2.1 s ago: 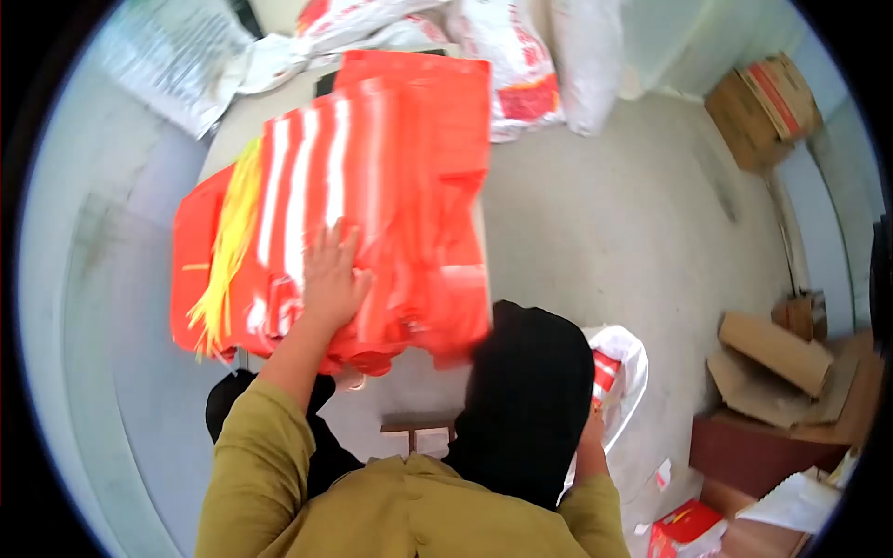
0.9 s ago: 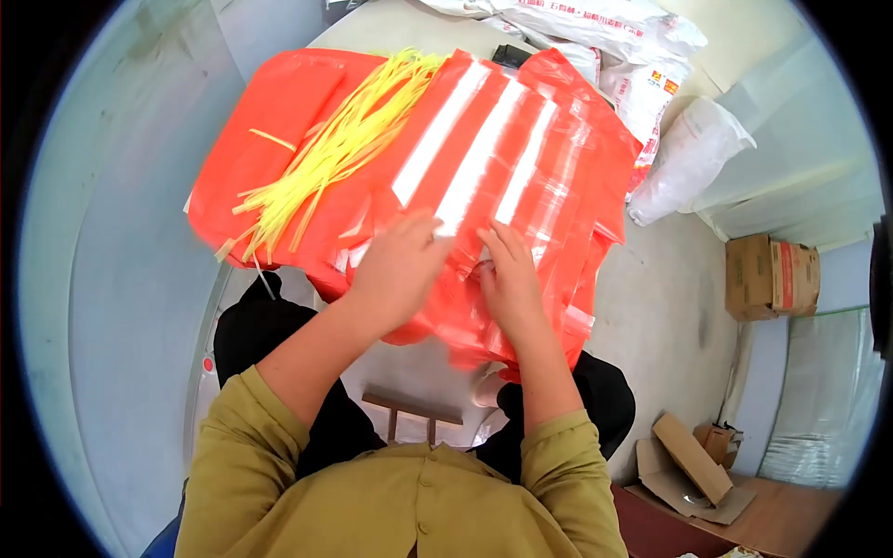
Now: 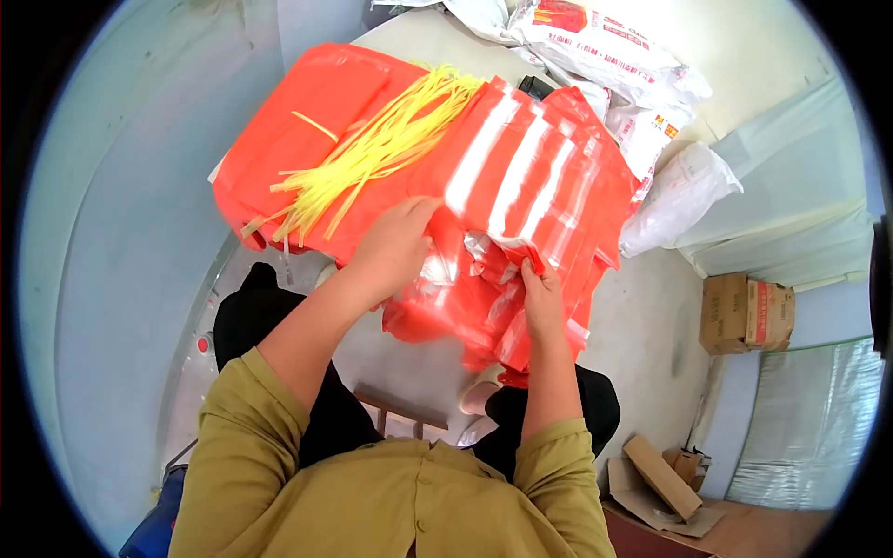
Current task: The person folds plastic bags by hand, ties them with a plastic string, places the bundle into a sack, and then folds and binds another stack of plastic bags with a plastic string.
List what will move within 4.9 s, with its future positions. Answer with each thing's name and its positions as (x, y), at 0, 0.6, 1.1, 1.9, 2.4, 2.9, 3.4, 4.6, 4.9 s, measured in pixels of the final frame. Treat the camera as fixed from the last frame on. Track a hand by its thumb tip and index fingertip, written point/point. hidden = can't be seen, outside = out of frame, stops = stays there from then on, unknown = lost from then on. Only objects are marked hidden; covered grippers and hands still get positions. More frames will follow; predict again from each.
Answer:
stack of red-and-white striped plastic bags: (525, 188) (534, 189) (531, 192) (527, 191) (526, 189) (526, 190) (521, 196) (505, 222) (506, 220)
left hand: (428, 238)/(436, 201) (462, 203)/(465, 217) (457, 217)/(449, 212) (466, 236)/(452, 257) (462, 247)/(447, 273) (454, 233)/(451, 274) (449, 265)/(448, 278) (414, 310)/(415, 256) (414, 275)/(410, 265)
right hand: (521, 261)/(511, 250) (546, 278)/(533, 274) (539, 279)/(527, 268) (544, 271)/(529, 260) (545, 272)/(531, 260) (547, 273)/(531, 263) (542, 274)/(527, 265) (405, 356)/(399, 334) (441, 334)/(434, 320)

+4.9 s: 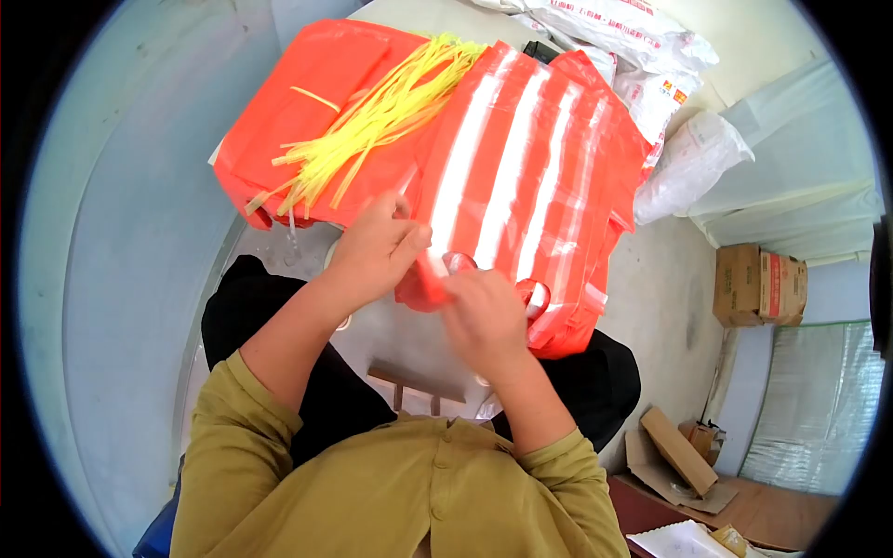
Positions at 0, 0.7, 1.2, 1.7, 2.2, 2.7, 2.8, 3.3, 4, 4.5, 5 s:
stack of red-and-white striped plastic bags: (516, 181) (529, 173) (525, 181) (531, 183) (532, 172) (527, 168) (529, 168) (530, 165) (531, 160) stops
left hand: (424, 239)/(419, 230) (465, 219)/(478, 204) (485, 270)/(499, 260) (488, 285)/(505, 262) (479, 260)/(502, 240) (482, 258)/(500, 243) (480, 258)/(499, 243) (483, 256)/(499, 239) (500, 243)/(494, 237) (504, 250)/(490, 250) (499, 236)/(494, 233)
right hand: (454, 298)/(446, 283) (515, 252)/(520, 241) (584, 283)/(596, 267) (564, 299)/(583, 271) (536, 272)/(540, 242) (521, 281)/(519, 258) (507, 304)/(508, 275) (519, 268)/(522, 263) (524, 262)/(538, 241) (526, 256)/(528, 234) (522, 257)/(531, 242)

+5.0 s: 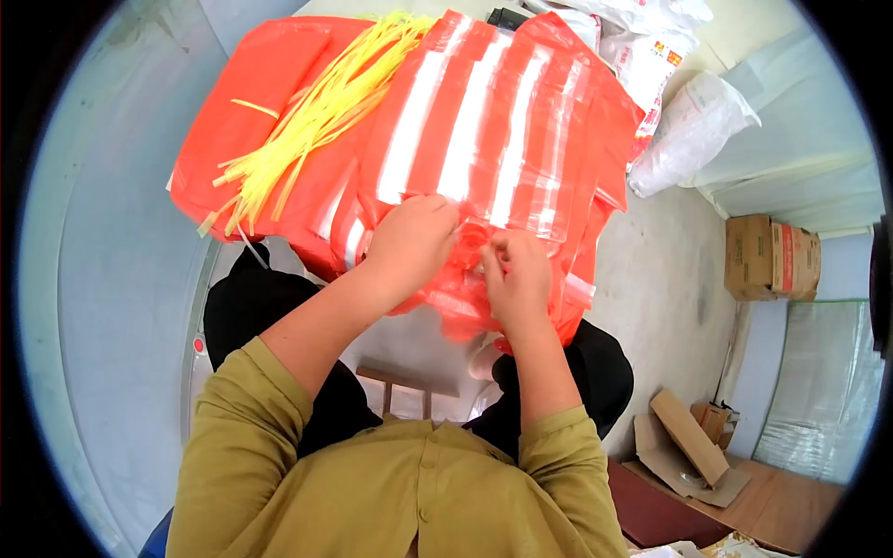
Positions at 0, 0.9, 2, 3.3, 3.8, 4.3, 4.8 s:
stack of red-and-white striped plastic bags: (476, 137) (481, 132) (497, 177) (515, 183) (498, 209) (495, 213) (493, 217)
left hand: (449, 232)/(443, 230) (428, 233)/(453, 209) (412, 200)/(395, 204) (385, 190)/(389, 182) (395, 164)/(392, 164) (390, 188)/(395, 152) (399, 180)/(403, 165)
right hand: (480, 254)/(489, 236) (484, 259)/(482, 219) (545, 239)/(549, 221) (591, 261)/(590, 248) (576, 256)/(570, 241) stops

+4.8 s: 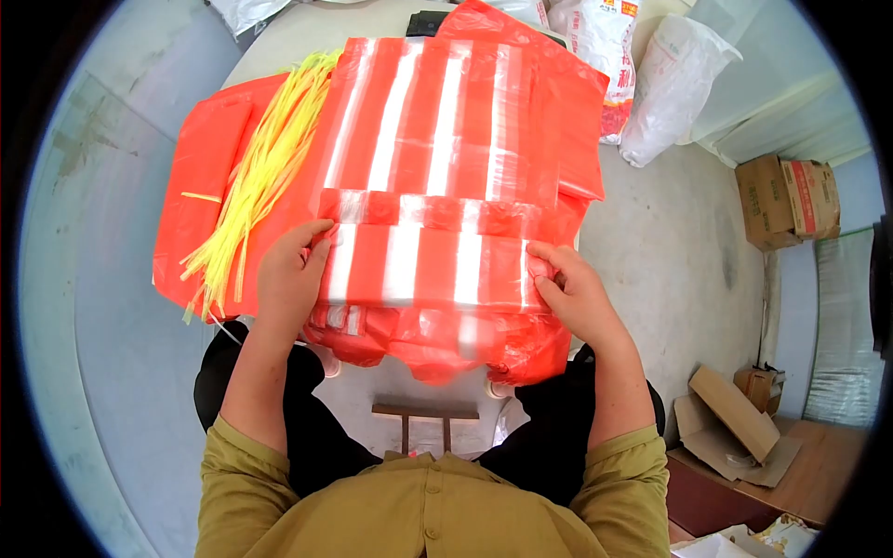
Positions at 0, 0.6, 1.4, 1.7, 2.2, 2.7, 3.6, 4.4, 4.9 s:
stack of red-and-white striped plastic bags: (431, 255) (433, 263) (433, 261) (432, 261) (433, 259) (439, 249) (443, 228) (468, 252) (463, 254)
left hand: (325, 243)/(327, 226) (399, 309)/(420, 253) (350, 300)/(369, 241) (334, 299)/(358, 244) (325, 296)/(358, 249) (320, 249)/(318, 238) (384, 260)/(409, 206) (428, 299)/(430, 252) (433, 303)/(431, 234)
right hand: (541, 276)/(532, 250) (446, 321)/(446, 255) (471, 311)/(481, 250) (485, 311)/(493, 247) (533, 306)/(509, 253) (550, 257)/(540, 241) (505, 249)/(478, 214) (506, 274)/(502, 263) (470, 292)/(473, 282)

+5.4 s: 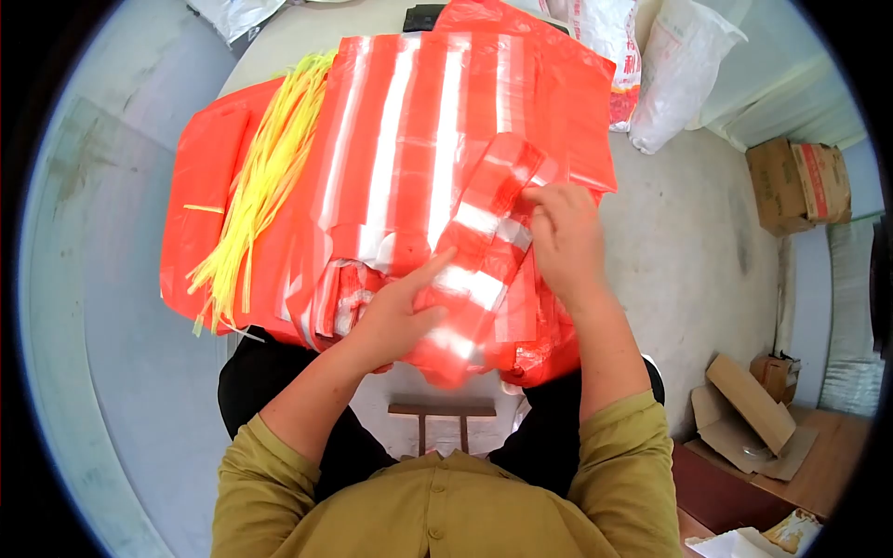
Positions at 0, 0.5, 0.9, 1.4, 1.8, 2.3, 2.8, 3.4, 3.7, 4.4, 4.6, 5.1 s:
stack of red-and-white striped plastic bags: (481, 255) (485, 260) (497, 258) (495, 252) (490, 243) (493, 248) (505, 251) (493, 263) (486, 268) (495, 268) stops
yellow plastic string: hidden hidden hidden hidden hidden hidden (261, 203) (385, 182) (413, 199) (548, 268) (538, 253) (460, 221)
left hand: (441, 315)/(449, 254) (440, 319)/(451, 265) (462, 315)/(467, 259) (473, 342)/(487, 296) (373, 337)/(390, 326) (254, 280)/(243, 283) (277, 255)/(279, 261) (446, 273)/(462, 259) (481, 288)/(459, 247) (482, 293)/(460, 246) (483, 289)/(463, 243) (448, 280)/(450, 251)
right hand: (521, 224)/(514, 208) (508, 214)/(522, 167) (513, 242)/(543, 183) (498, 240)/(531, 179) (495, 242)/(518, 185) (501, 239)/(525, 184) (511, 237)/(532, 188) (498, 255)/(530, 198) (509, 274)/(528, 206) (579, 278)/(580, 276) (546, 265)/(531, 265) (497, 251)/(473, 235)

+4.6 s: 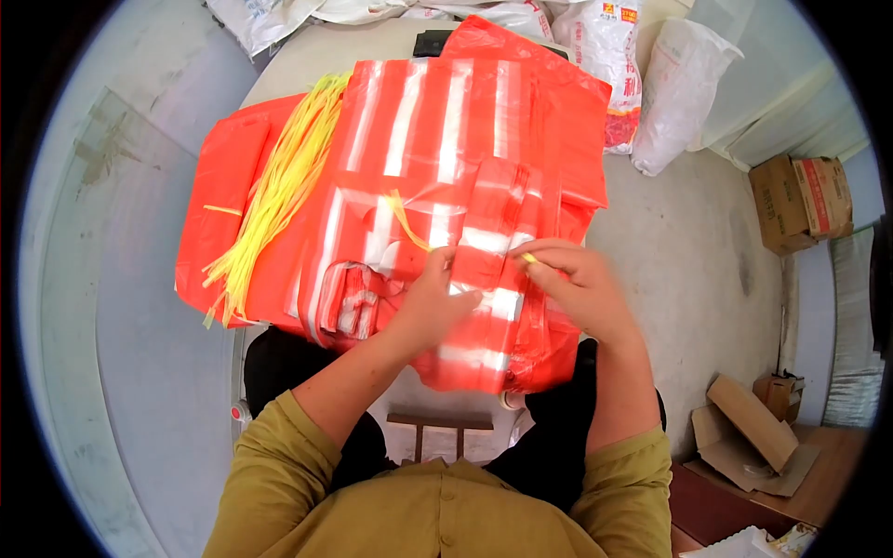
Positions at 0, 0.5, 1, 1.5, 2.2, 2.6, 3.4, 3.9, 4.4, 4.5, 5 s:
stack of red-and-white striped plastic bags: (484, 275) (484, 279) (481, 281) (483, 282) (476, 280) (470, 282) (469, 288) stops
yellow plastic string: (525, 258) (456, 230) (455, 239) (462, 244) (456, 250) (460, 260) (463, 278) (463, 277) (462, 280) (460, 278) (453, 271)
left hand: (477, 294)/(460, 253) (445, 285)/(448, 259) (434, 284)/(426, 276) (433, 280)/(432, 273) (441, 269)/(445, 232) (450, 266)/(447, 264) (457, 274)/(453, 277) (451, 272)/(448, 276) (451, 277)/(428, 283) (449, 277)/(429, 283) (444, 278)/(435, 274)
right hand: (531, 268)/(519, 269) (487, 256)/(468, 243) (472, 273)/(460, 250) (472, 277)/(459, 258) (461, 270)/(461, 270) (467, 274)/(469, 267) (471, 284)/(463, 255) (481, 285)/(477, 279) (476, 291)/(467, 285) (470, 287)/(465, 285) (467, 281)/(467, 274)

